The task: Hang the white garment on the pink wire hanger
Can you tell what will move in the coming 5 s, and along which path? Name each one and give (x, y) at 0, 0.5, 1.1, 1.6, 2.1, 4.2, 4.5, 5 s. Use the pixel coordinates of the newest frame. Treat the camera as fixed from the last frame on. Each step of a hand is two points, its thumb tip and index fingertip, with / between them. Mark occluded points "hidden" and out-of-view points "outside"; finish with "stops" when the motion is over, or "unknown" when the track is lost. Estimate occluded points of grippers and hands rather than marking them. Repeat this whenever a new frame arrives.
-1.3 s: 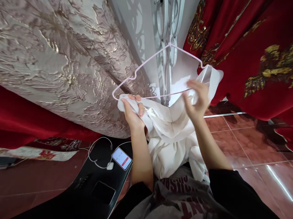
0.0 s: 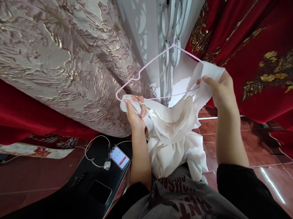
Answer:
white garment: (173, 128) (173, 129) (173, 131) (173, 131) (176, 131) (178, 130) (177, 132) (171, 127)
left hand: (123, 95)/(136, 102) (123, 95)/(135, 102) (122, 95)/(135, 102) (123, 95)/(135, 102) (125, 96)/(136, 102) (134, 71)/(132, 83) (135, 73)/(133, 84) (140, 71)/(134, 80)

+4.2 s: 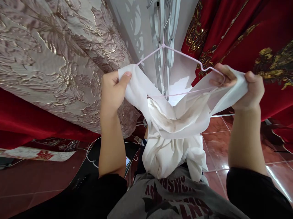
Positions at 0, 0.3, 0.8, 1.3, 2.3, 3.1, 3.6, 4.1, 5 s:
white garment: (174, 131) (173, 133) (168, 128) (165, 131) (165, 131) (169, 130) stops
left hand: (128, 74)/(127, 85) (130, 75)/(129, 86) (134, 73)/(129, 82) (138, 97)/(128, 92) (121, 101)/(120, 96) (131, 99)/(137, 102) stops
right hand: (249, 72)/(223, 89) (231, 62)/(219, 75) (214, 65)/(203, 77) (162, 94)/(160, 93) (161, 97)/(162, 99) (187, 75)/(194, 72) (210, 64)/(210, 77) (203, 70)/(206, 76) (224, 53)/(207, 73)

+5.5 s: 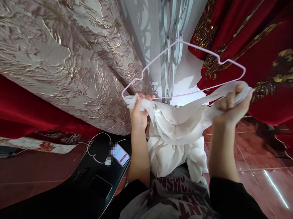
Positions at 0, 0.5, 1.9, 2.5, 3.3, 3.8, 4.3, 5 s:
white garment: (175, 133) (169, 132) (176, 129) (172, 129) (168, 130) stops
pink wire hanger: (179, 40) (180, 40) (170, 41) (174, 41) (172, 42) (177, 42) stops
left hand: (139, 95)/(143, 98) (142, 104)/(139, 103) (136, 70)/(129, 81) (144, 73)/(136, 86) (144, 81)/(131, 70) (150, 94)/(147, 91) (156, 88)/(151, 88) (119, 102)/(115, 99)
right hand: (257, 82)/(233, 86) (186, 90)/(188, 99) (252, 68)/(227, 80) (213, 43)/(224, 68) (167, 92)/(162, 86) (169, 96)/(166, 97) (169, 97)/(166, 98) (172, 98)/(169, 98)

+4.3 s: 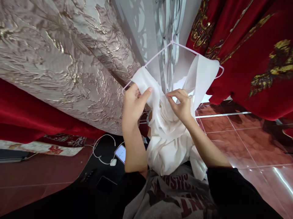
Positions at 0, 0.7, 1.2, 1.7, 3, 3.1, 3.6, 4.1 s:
left hand: (154, 88)/(150, 88) (120, 104)/(116, 101) (138, 99)/(140, 101) stops
right hand: (169, 96)/(166, 97) (171, 97)/(169, 97) (180, 99)/(177, 93) (194, 75)/(196, 75) (213, 71)/(221, 79) (210, 71)/(217, 79) (206, 70)/(212, 78) (210, 63)/(205, 72)

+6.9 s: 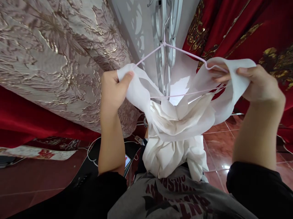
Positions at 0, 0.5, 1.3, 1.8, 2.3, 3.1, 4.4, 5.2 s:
white garment: (174, 131) (169, 129) (169, 131) (169, 132) (169, 131) (171, 130) (172, 129) (168, 133)
pink wire hanger: (164, 44) (165, 45) (170, 45) (170, 46) (171, 45) (168, 45) (167, 44) (170, 45)
left hand: (132, 75)/(125, 86) (133, 67)/(127, 86) (152, 104)/(147, 101) (156, 101)/(154, 98) (122, 85)/(122, 78) (135, 98)/(141, 102) (132, 97)/(138, 104) (135, 106)/(133, 103)

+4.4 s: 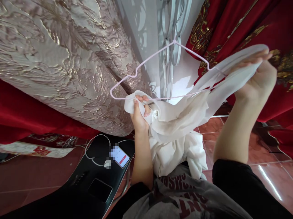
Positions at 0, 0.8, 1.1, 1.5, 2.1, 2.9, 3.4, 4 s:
white garment: (175, 128) (170, 132) (169, 134) (171, 133) (176, 128) (174, 132) (172, 128) (170, 130)
left hand: (135, 94)/(141, 101) (137, 104)/(135, 101) (109, 81)/(119, 79) (140, 67)/(131, 82) (135, 69)/(132, 79) (140, 72)/(136, 86) (140, 78)/(131, 72) (148, 90)/(144, 88)
right hand: (256, 54)/(248, 63) (191, 89)/(184, 94) (192, 89)/(186, 95) (192, 93)/(184, 99) (241, 66)/(226, 70) (215, 59)/(206, 73) (208, 85)/(215, 73) (168, 91)/(169, 94)

